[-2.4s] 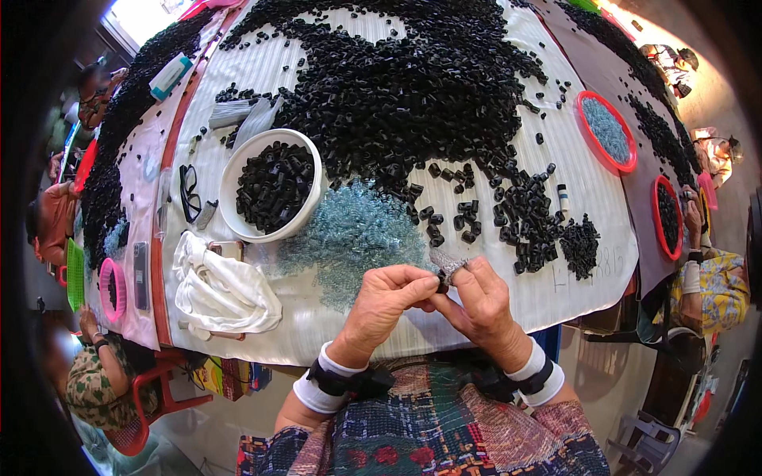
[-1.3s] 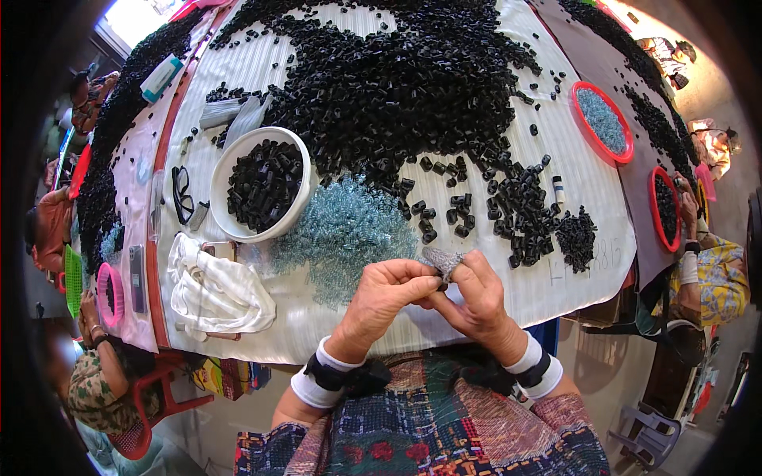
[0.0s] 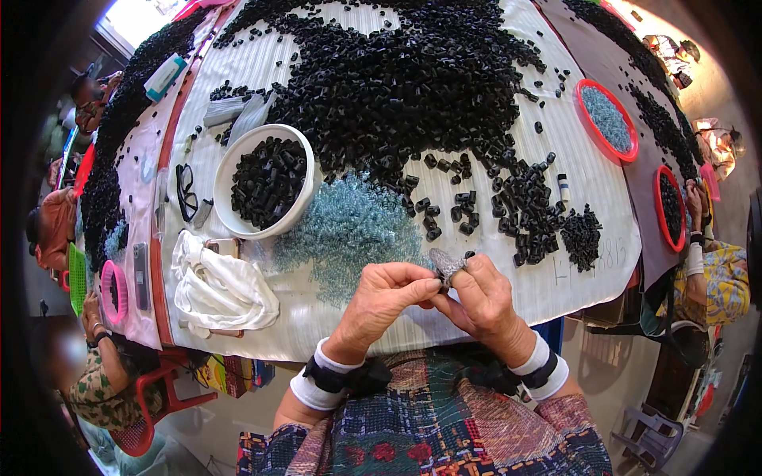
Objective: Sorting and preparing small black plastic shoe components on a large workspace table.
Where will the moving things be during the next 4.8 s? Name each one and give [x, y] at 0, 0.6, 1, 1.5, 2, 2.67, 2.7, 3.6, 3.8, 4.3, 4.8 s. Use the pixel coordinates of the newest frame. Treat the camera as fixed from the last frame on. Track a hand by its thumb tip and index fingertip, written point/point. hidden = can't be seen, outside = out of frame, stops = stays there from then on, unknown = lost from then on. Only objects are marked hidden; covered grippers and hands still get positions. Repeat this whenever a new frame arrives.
left hand: [431, 284]/[436, 283] [434, 276]/[442, 275] [433, 284]/[442, 280] [431, 292]/[436, 296] [428, 282]/[435, 281] [433, 279]/[439, 278] [433, 280]/[439, 279] [427, 276]/[435, 274] [428, 274]/[439, 277] [446, 290]/[453, 291] [258, 200]/[277, 193]
right hand: [431, 290]/[452, 280] [439, 287]/[454, 273] [455, 286]/[454, 263] [453, 292]/[449, 278] [447, 289]/[444, 273] [429, 291]/[444, 274] [430, 291]/[444, 276] [434, 286]/[455, 264] [432, 294]/[450, 275] [444, 295]/[465, 288] [444, 470]/[464, 470]

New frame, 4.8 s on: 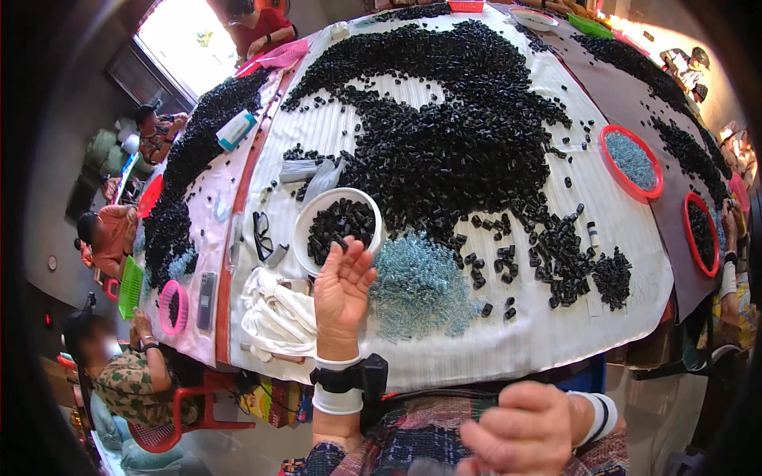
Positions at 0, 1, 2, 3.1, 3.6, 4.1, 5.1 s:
left hand: [334, 246]/[351, 242] [390, 266]/[399, 260] [434, 317]/[444, 317] [461, 330]/[466, 333] [448, 302]/[452, 299] [462, 301]/[459, 297] [446, 326]/[468, 330]
right hand: [469, 459]/[487, 462] outside [434, 443]/[391, 426] [489, 364]/[455, 344] [479, 354]/[465, 291] [445, 352]/[454, 312] [437, 380]/[423, 329]

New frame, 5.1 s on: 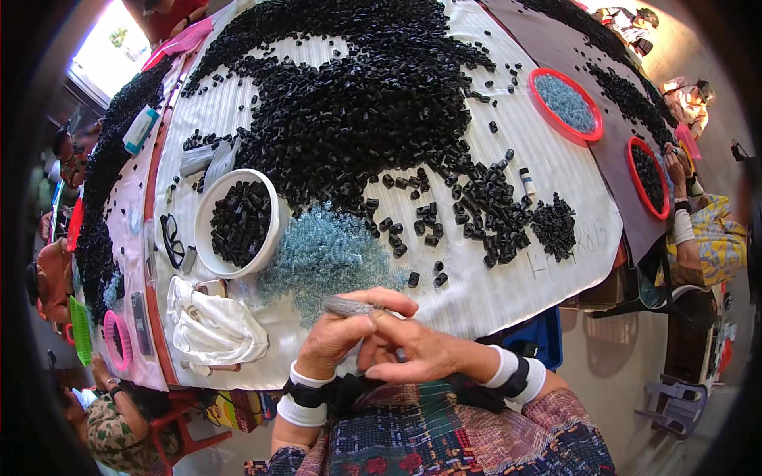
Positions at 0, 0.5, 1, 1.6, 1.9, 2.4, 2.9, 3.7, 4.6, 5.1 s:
small black plastic cap: [441, 280] [441, 265] [392, 312] [379, 302] [375, 299] [390, 296] [401, 300] [394, 312] [405, 316] [402, 321]
left hand: [365, 315]/[393, 312] [356, 306]/[371, 290] [382, 307]/[389, 298] [370, 307]/[374, 295] [367, 307]/[371, 294] [386, 306]/[383, 290] [400, 307]/[399, 296] [387, 317]/[389, 307] [396, 325]/[399, 314] [394, 328]/[395, 316]
right hand: [372, 372]/[343, 318] [448, 268]/[445, 251] [399, 315]/[401, 298] [443, 268]/[437, 257] [424, 267]/[417, 256] [413, 299]/[407, 287] [416, 304]/[407, 286] [441, 225]/[435, 193] [400, 205]/[394, 185] [428, 282]/[419, 268]

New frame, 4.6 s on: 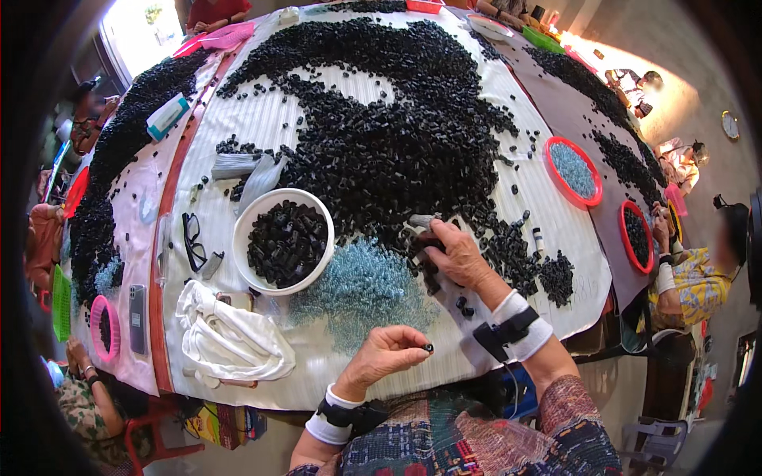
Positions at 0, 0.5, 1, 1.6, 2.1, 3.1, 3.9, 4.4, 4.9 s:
small black plastic cap: [429, 347] [426, 351] [424, 351] [427, 350] [425, 329] [440, 330] [434, 326] [437, 336] [441, 331]
left hand: [423, 355]/[425, 345] [421, 357]/[422, 347] [421, 355]/[423, 346] [423, 356]/[424, 347] [421, 337]/[422, 328] [439, 338]/[436, 327] [432, 331]/[433, 327] stops
right hand: [432, 248]/[428, 230] [450, 319]/[444, 306] [454, 297]/[449, 289] [441, 257]/[438, 246] [450, 318]/[442, 302] [452, 328]/[455, 311] [442, 339]/[447, 316] [429, 345]/[443, 335] [436, 339]/[454, 332]

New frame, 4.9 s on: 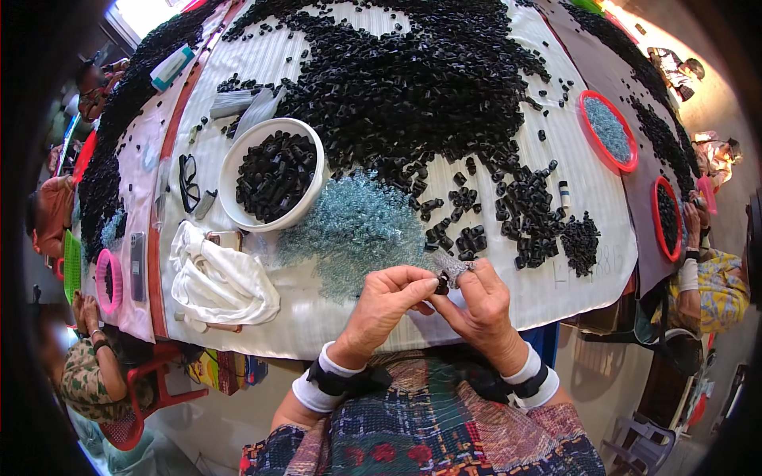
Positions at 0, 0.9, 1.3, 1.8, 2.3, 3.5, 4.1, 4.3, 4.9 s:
left hand: [429, 282]/[436, 281] [431, 284]/[438, 285] [432, 285]/[437, 286] [439, 284]/[442, 281] [439, 291]/[441, 289] [431, 275]/[437, 277] [423, 272]/[440, 275] [441, 290]/[445, 292] [445, 297]/[447, 298]
right hand: [436, 293]/[456, 287] [435, 299]/[454, 292] [436, 297]/[458, 292] [436, 290]/[460, 286] [435, 296]/[456, 293] [430, 289]/[453, 289] [439, 291]/[462, 291] [440, 296]/[463, 294] [443, 307]/[463, 301]

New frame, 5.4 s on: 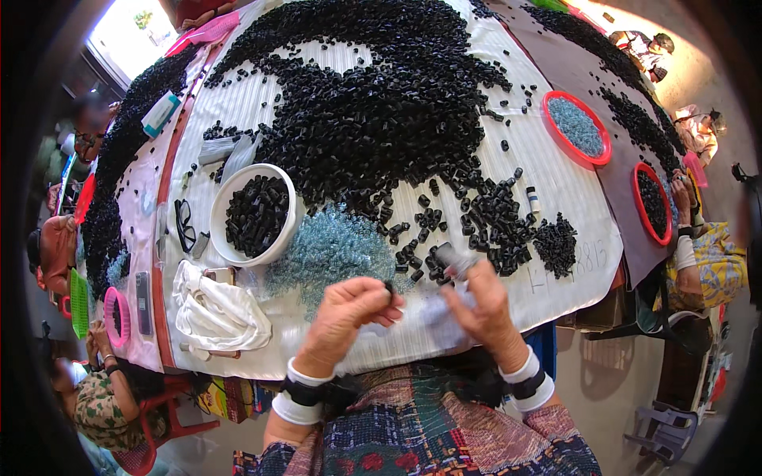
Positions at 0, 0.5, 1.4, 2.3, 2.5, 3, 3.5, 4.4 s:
small black plastic cap: hidden hidden hidden [365, 279] [365, 286] [371, 290] [377, 292] [407, 292]
left hand: [382, 292]/[391, 291] [238, 213]/[248, 204] [380, 289]/[390, 282] [357, 283]/[365, 270] [358, 291]/[362, 280] [364, 293]/[370, 284] [372, 296]/[376, 287] [406, 302]/[405, 289]
right hand: [445, 291]/[450, 272] [452, 250]/[448, 240] [447, 245]/[442, 228] [418, 284]/[410, 273] [441, 265]/[434, 254] [447, 272]/[443, 263] [428, 277]/[425, 268] [425, 304]/[421, 289]

